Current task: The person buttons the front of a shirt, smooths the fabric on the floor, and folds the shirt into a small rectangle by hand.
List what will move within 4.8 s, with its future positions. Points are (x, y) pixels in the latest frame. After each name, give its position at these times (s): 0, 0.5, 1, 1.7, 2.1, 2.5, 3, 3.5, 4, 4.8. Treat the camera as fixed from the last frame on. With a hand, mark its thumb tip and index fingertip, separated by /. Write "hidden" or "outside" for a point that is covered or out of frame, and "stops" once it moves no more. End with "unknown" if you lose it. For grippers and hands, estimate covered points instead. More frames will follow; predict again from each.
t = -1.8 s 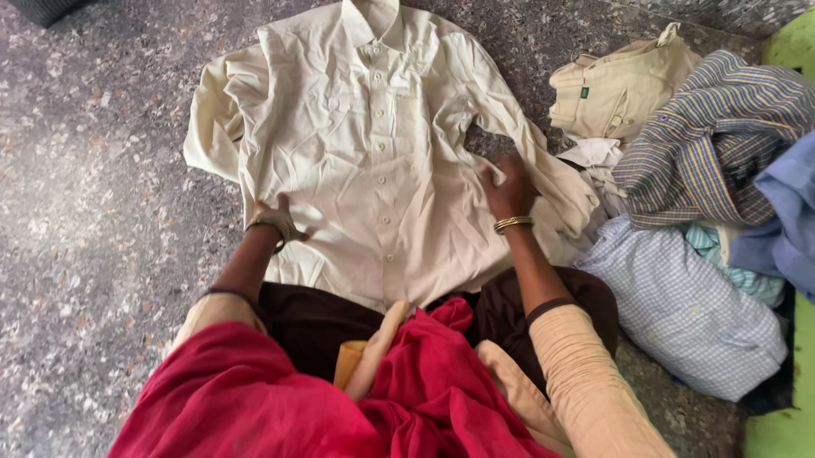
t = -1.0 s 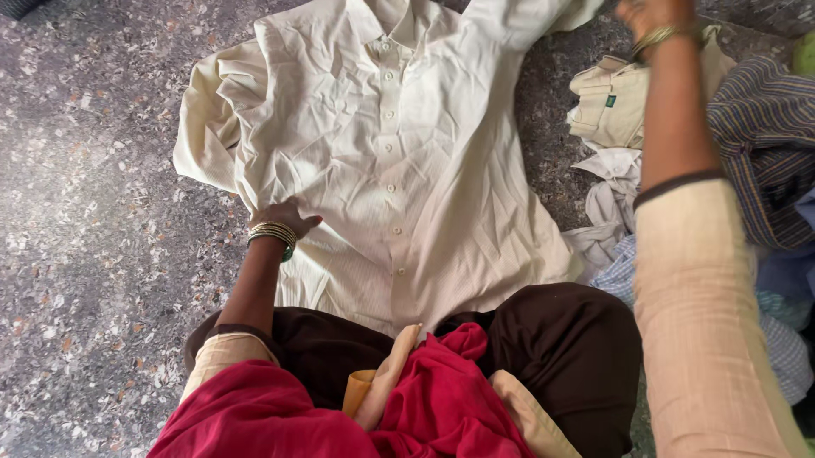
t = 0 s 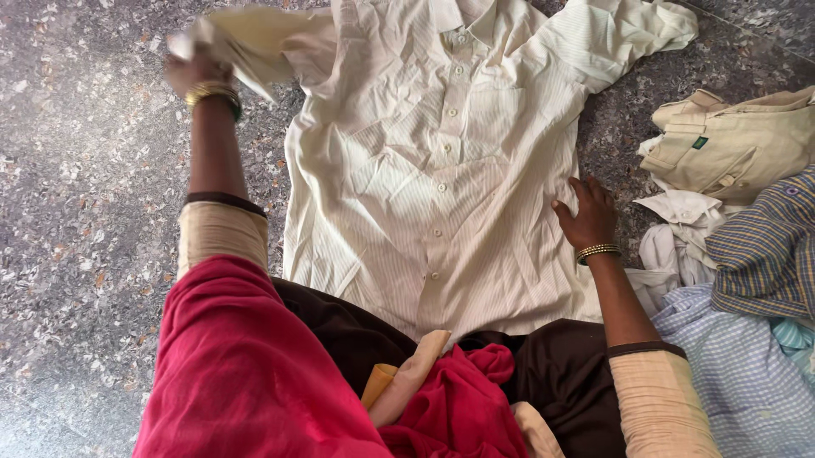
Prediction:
cream long-sleeved button shirt: (442, 165) (445, 162) (477, 164) (501, 204) (502, 214) (480, 178) (466, 172) (456, 176) (450, 172) (415, 178)
left hand: (201, 40)/(188, 42) (320, 188)/(282, 166) (340, 224)/(323, 208) (326, 254)/(316, 239) (339, 312)/(331, 283) (479, 203)/(469, 154) (407, 216)/(367, 160) (346, 172)/(317, 179) (261, 131)/(256, 123) (316, 172)/(301, 151)
right hand: (554, 205)/(573, 179) (570, 224)/(596, 206) (654, 250)/(671, 250) (708, 296)/(701, 274) (659, 323)/(671, 312) (508, 226)/(541, 181) (537, 217)/(572, 185) (497, 250)/(523, 209) (414, 334)/(413, 317) (483, 221)/(487, 212)

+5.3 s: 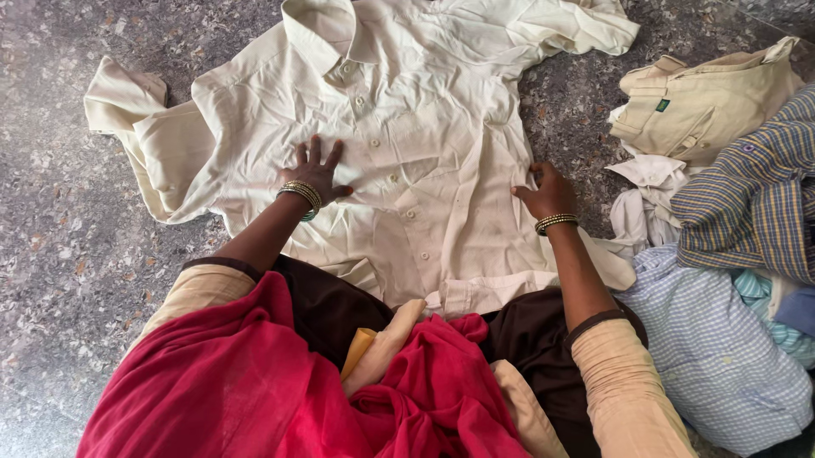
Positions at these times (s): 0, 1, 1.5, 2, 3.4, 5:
cream long-sleeved button shirt: (388, 165) (432, 151) (437, 176) (437, 181) (410, 164) (425, 165)
left hand: (353, 194)/(341, 141) (372, 173)/(345, 130) (333, 175)/(305, 141) (347, 169)/(323, 141) (244, 134)/(166, 133) (317, 19)/outside
right hand: (510, 192)/(535, 168) (444, 232)/(457, 197) (444, 303)/(452, 284) (527, 318)/(538, 317) (497, 283)/(492, 273) (616, 178)/(606, 167)

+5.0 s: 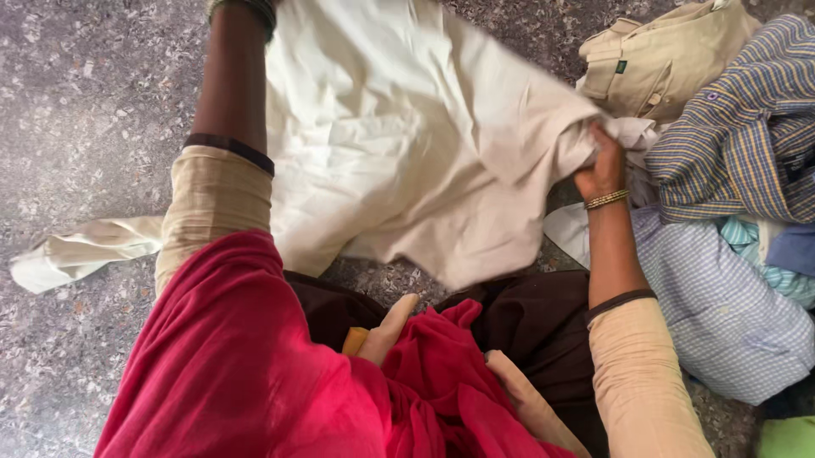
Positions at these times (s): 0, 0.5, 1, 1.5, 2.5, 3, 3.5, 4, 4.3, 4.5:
cream long-sleeved button shirt: (401, 140) (389, 148) (389, 153) (380, 174) (386, 171) (361, 157) (378, 145) (390, 131) (397, 127) (397, 137)
left hand: (270, 5)/outside (267, 176)/(213, 143) (241, 204)/(243, 196) (206, 132)/(185, 143) (208, 145)/(214, 149) (242, 136)/(222, 130) (246, 134)/(228, 129) (274, 140)/(248, 125) (196, 191)/(168, 180) (186, 219)/(154, 208)
right hand: (591, 124)/(581, 116) (534, 195)/(559, 186) (549, 192)/(545, 190) (509, 195)/(528, 173) (514, 193)/(526, 181) (459, 163)/(473, 137) unknown

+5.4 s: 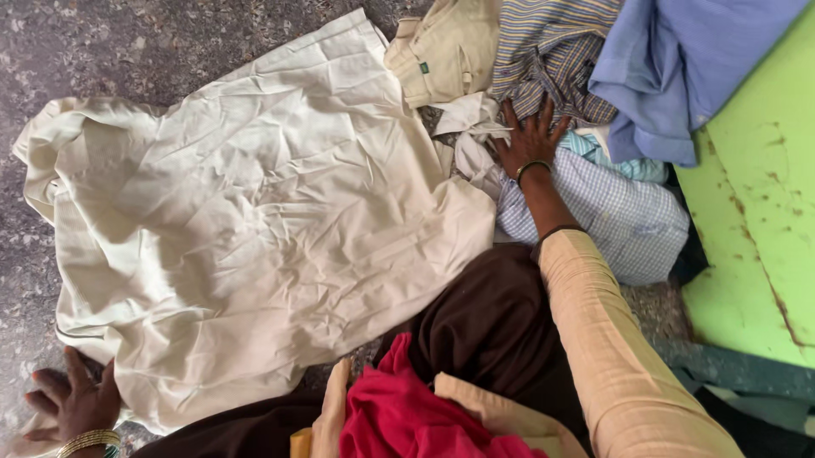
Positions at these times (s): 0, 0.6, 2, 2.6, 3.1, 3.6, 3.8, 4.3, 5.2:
cream long-sleeved button shirt: (274, 223) (262, 236) (229, 249) (228, 246) (278, 210) (262, 244) (239, 259) (235, 276) (247, 269)
blue and yellow striped shirt: (550, 61) (560, 64) (544, 96) stops
light blue checked shirt: (611, 219) (613, 212) (587, 221) stops
left hand: (119, 362)/(68, 350) (49, 393)/(22, 403) (375, 146)/(367, 152) (387, 153)/(388, 152) (329, 219)/(278, 213) (63, 371)/(36, 356) outside outside outside
right hand: (493, 137)/(507, 98) (492, 133)/(515, 98) (395, 156)/(403, 151) (400, 138)/(401, 132) (388, 201)/(392, 166) (403, 196)/(419, 153) (390, 213)/(398, 166) (393, 231)/(403, 187) (422, 208)/(438, 171)

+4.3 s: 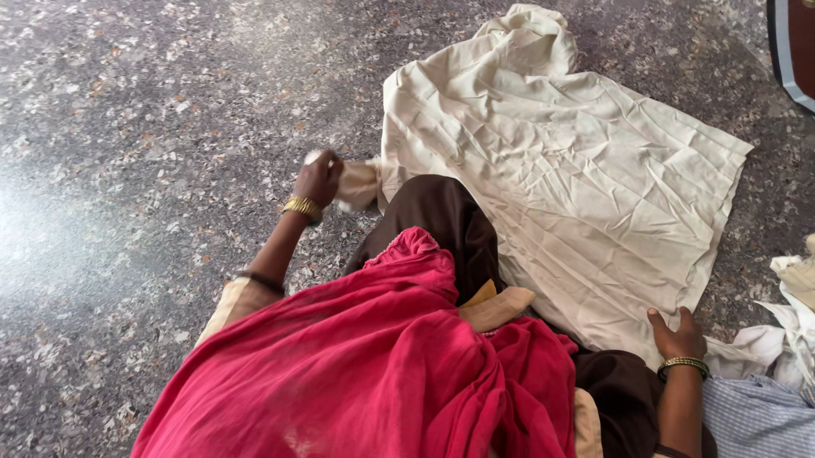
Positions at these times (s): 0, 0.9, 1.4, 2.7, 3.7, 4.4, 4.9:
cream long-sleeved button shirt: (560, 184) (552, 189) (552, 191) (557, 185) (554, 174) (573, 166) (569, 166)
left hand: (339, 162)/(338, 165) (377, 188)/(368, 192) (370, 202)/(360, 199) (457, 217)/(464, 172) (532, 187)/(546, 141) (563, 218)/(584, 184) (560, 221)/(581, 187)
right hand: (640, 302)/(683, 296) (666, 323)/(713, 326) (545, 307)/(579, 278) (591, 277)/(633, 266) (708, 268)/(730, 272) (745, 276)/(749, 284) (739, 264)/(750, 266)

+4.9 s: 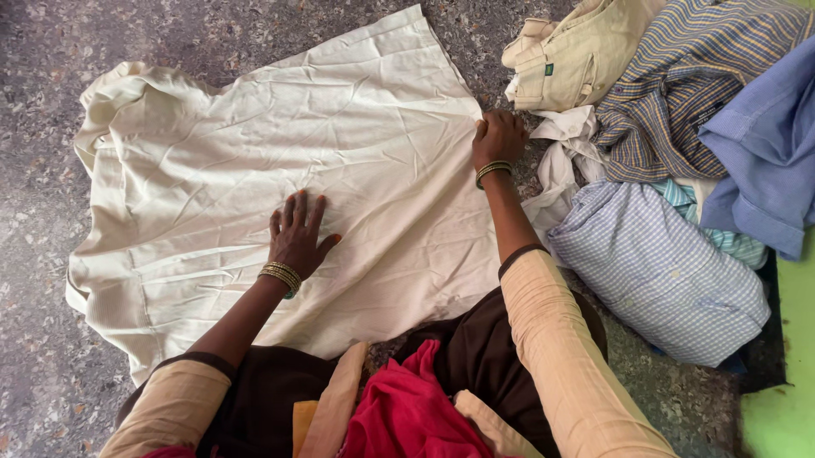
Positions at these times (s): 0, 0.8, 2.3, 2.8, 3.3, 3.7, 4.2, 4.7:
cream long-sleeved button shirt: (293, 191) (302, 198) (320, 204) (316, 212) (311, 215) (302, 198) (310, 176) (291, 188)
left hand: (339, 237)/(321, 196) (164, 245)/(127, 233) (193, 393)/(186, 401) (152, 391)/(165, 400) (106, 364)/(121, 363) (96, 314)/(97, 307) (107, 236)/(83, 237) (76, 272)/(66, 287)
right hand: (476, 123)/(483, 116) (489, 217)/(507, 185) (503, 291)/(497, 265) (507, 273)/(506, 261) (541, 264)/(539, 260) (526, 211)/(524, 206) (490, 159)/(493, 150) (407, 214)/(415, 178)

